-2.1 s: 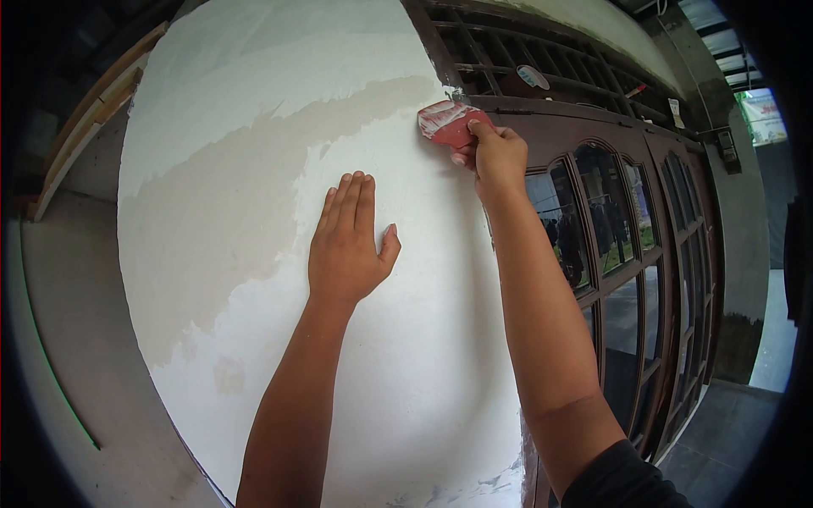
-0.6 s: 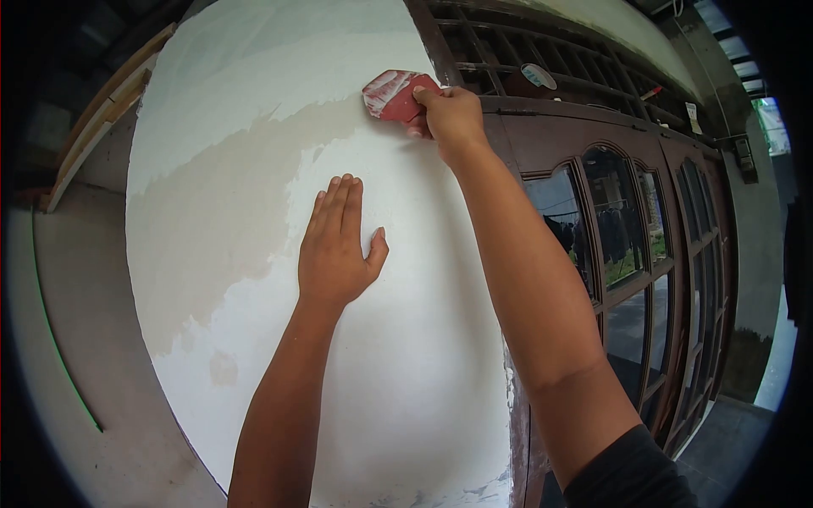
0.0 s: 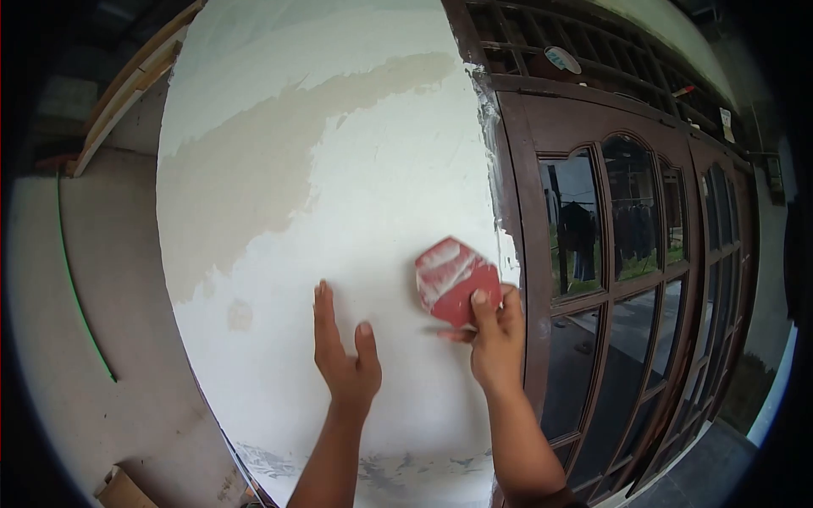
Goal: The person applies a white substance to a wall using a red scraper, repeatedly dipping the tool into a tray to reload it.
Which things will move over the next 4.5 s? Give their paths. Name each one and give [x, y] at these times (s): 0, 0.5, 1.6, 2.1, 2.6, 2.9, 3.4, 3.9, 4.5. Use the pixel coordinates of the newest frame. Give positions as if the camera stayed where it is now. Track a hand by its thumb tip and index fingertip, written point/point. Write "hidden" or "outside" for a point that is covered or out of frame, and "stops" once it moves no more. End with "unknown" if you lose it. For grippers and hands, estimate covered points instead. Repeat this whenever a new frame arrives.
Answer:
red plastic scraper: [456, 282] outside outside outside outside outside outside outside outside
left hand: [364, 322]/[327, 291] outside outside outside outside outside outside outside outside
right hand: [476, 293]/[473, 292] outside outside outside outside outside outside outside outside

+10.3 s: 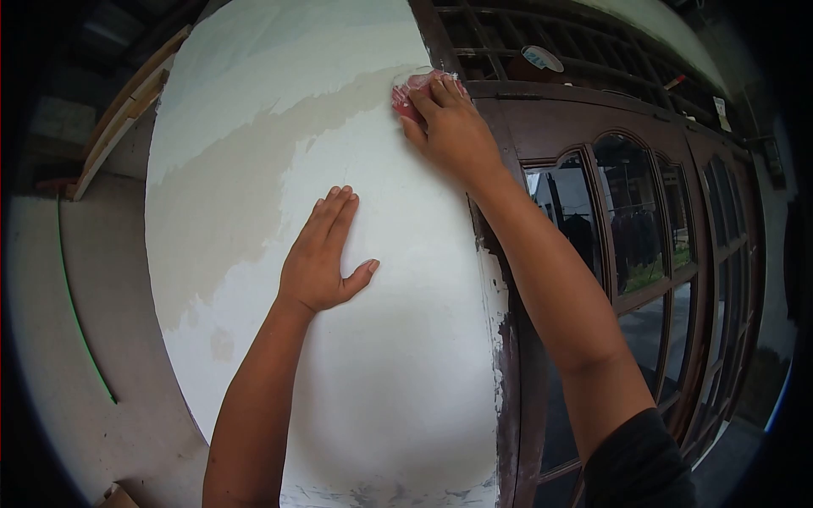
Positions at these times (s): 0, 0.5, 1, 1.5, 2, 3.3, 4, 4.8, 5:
red plastic scraper: [415, 94] [417, 104] [411, 96] [401, 92] [408, 86] [398, 93] [463, 370] outside outside
right hand: [408, 119]/[418, 94] [405, 122]/[417, 103] [401, 119]/[415, 99] [391, 114]/[407, 93] [393, 104]/[412, 85] [384, 119]/[398, 93] [468, 404]/[469, 371] outside outside

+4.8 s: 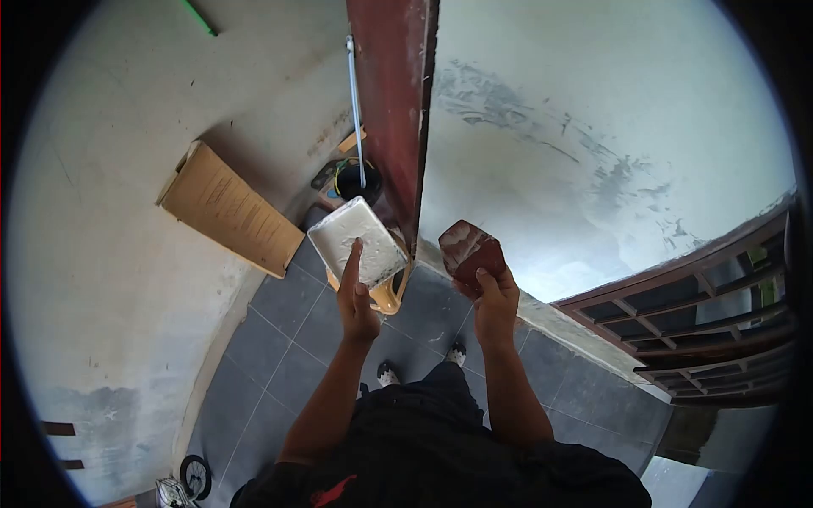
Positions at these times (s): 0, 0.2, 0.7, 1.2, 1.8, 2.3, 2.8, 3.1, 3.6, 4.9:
red plastic scraper: [471, 255] [435, 257] [374, 261] [347, 270] [341, 269] [353, 268] [346, 270] [347, 270] [357, 271] [356, 269]
left hand: [350, 287]/[350, 252] [306, 286]/[313, 266] [300, 282]/[311, 284] [314, 271]/[327, 281] [314, 267]/[332, 279] [314, 266]/[333, 278] [315, 268]/[335, 280] stops
right hand: [483, 268]/[480, 253] [444, 266]/[442, 255] [381, 260]/[384, 261] [352, 269]/[356, 268] [346, 267]/[350, 266] [357, 264]/[360, 266] [351, 266]/[355, 267] [351, 264]/[355, 265] [361, 269]/[365, 270] [361, 266]/[365, 268]

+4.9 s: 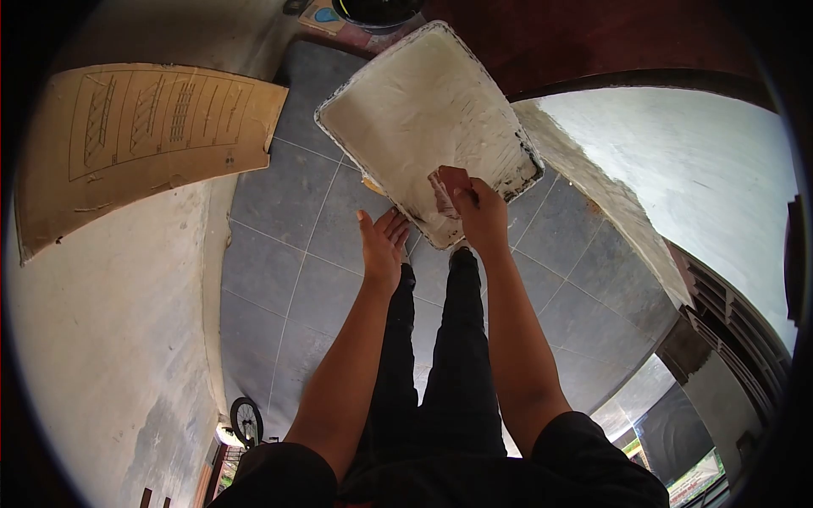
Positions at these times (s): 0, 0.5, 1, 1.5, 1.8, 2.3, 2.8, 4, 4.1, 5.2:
red plastic scraper: [448, 190] [422, 195] [458, 193] [412, 217] [408, 242] [423, 230] [458, 261] [442, 188] [459, 197] hidden
left hand: [355, 211]/[395, 209] [354, 211]/[395, 209] [353, 211]/[396, 209] [333, 211]/[394, 208] [330, 211]/[397, 209] [331, 205]/[395, 207] [331, 201]/[396, 205] [331, 212]/[383, 213] [324, 220]/[375, 220] unknown
right hand: [463, 190]/[465, 188] [438, 202]/[437, 194] [472, 194]/[472, 191] [406, 244]/[405, 216] [414, 268]/[407, 243] [423, 245]/[424, 241] [466, 269]/[464, 262] [463, 182]/[451, 176] [477, 199]/[462, 185] unknown

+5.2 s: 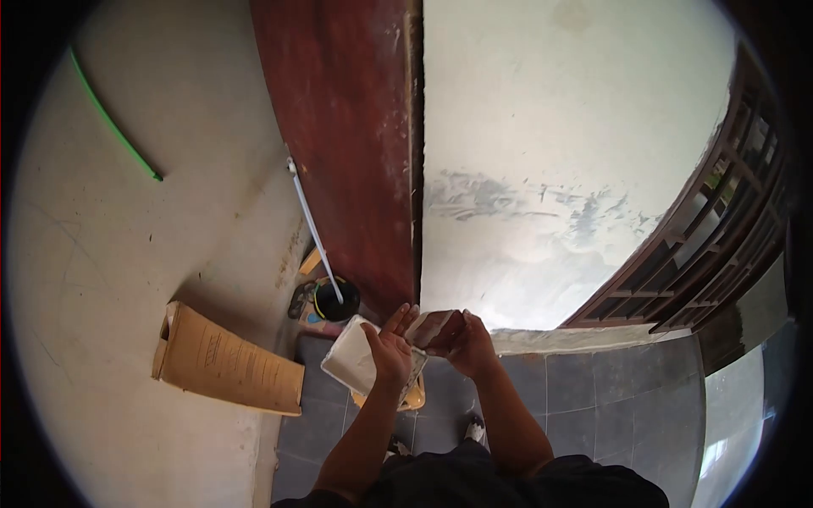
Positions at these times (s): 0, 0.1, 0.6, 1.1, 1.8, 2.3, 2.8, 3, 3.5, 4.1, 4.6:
red plastic scraper: [436, 331] [463, 314] [661, 106] hidden hidden hidden hidden hidden hidden hidden hidden
left hand: [358, 325]/[407, 307] [382, 307]/[434, 285] [634, 69]/[618, 48] [699, 37]/outside [671, 45]/[682, 23] stops
right hand: [467, 311]/[438, 314] [499, 292]/[466, 293] [691, 116]/[664, 94] unknown

